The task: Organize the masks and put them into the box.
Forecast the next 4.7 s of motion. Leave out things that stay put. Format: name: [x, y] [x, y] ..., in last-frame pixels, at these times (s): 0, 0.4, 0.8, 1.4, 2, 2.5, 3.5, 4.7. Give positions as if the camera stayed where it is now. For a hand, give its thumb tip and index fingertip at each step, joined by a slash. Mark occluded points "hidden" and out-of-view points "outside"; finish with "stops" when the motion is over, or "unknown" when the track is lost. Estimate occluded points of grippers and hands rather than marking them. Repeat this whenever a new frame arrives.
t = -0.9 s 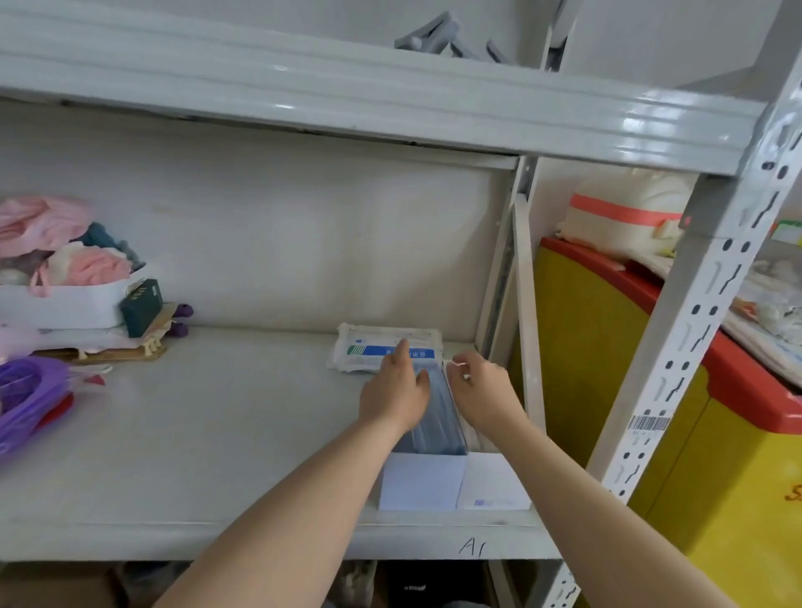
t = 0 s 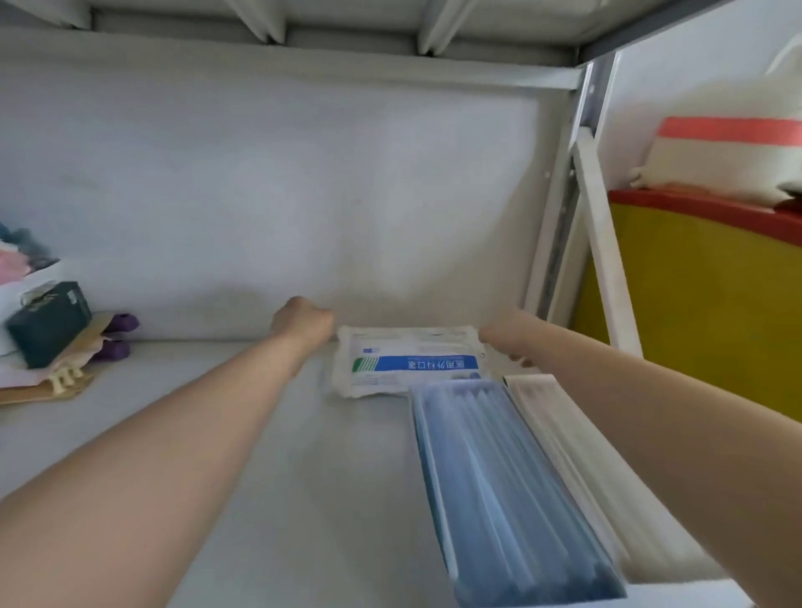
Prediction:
white plastic mask packs with blue label: [410, 360] [406, 363] [343, 359] [281, 478] [329, 536] [351, 505] [362, 521] [333, 543]
left hand: [328, 318]/[329, 332] [356, 349]/[346, 360] [297, 362]/[290, 368] [237, 518]/[240, 498] [287, 495]/[242, 578] [291, 419]/[292, 455] [408, 462]/[348, 398] outside/[480, 451]
right hand: [484, 330]/[493, 335] [459, 354]/[466, 363] [411, 349]/[402, 343] [338, 401]/[346, 415] [303, 491]/[317, 486] [594, 412]/[604, 454] [604, 410]/[621, 446] [616, 473]/[633, 453]

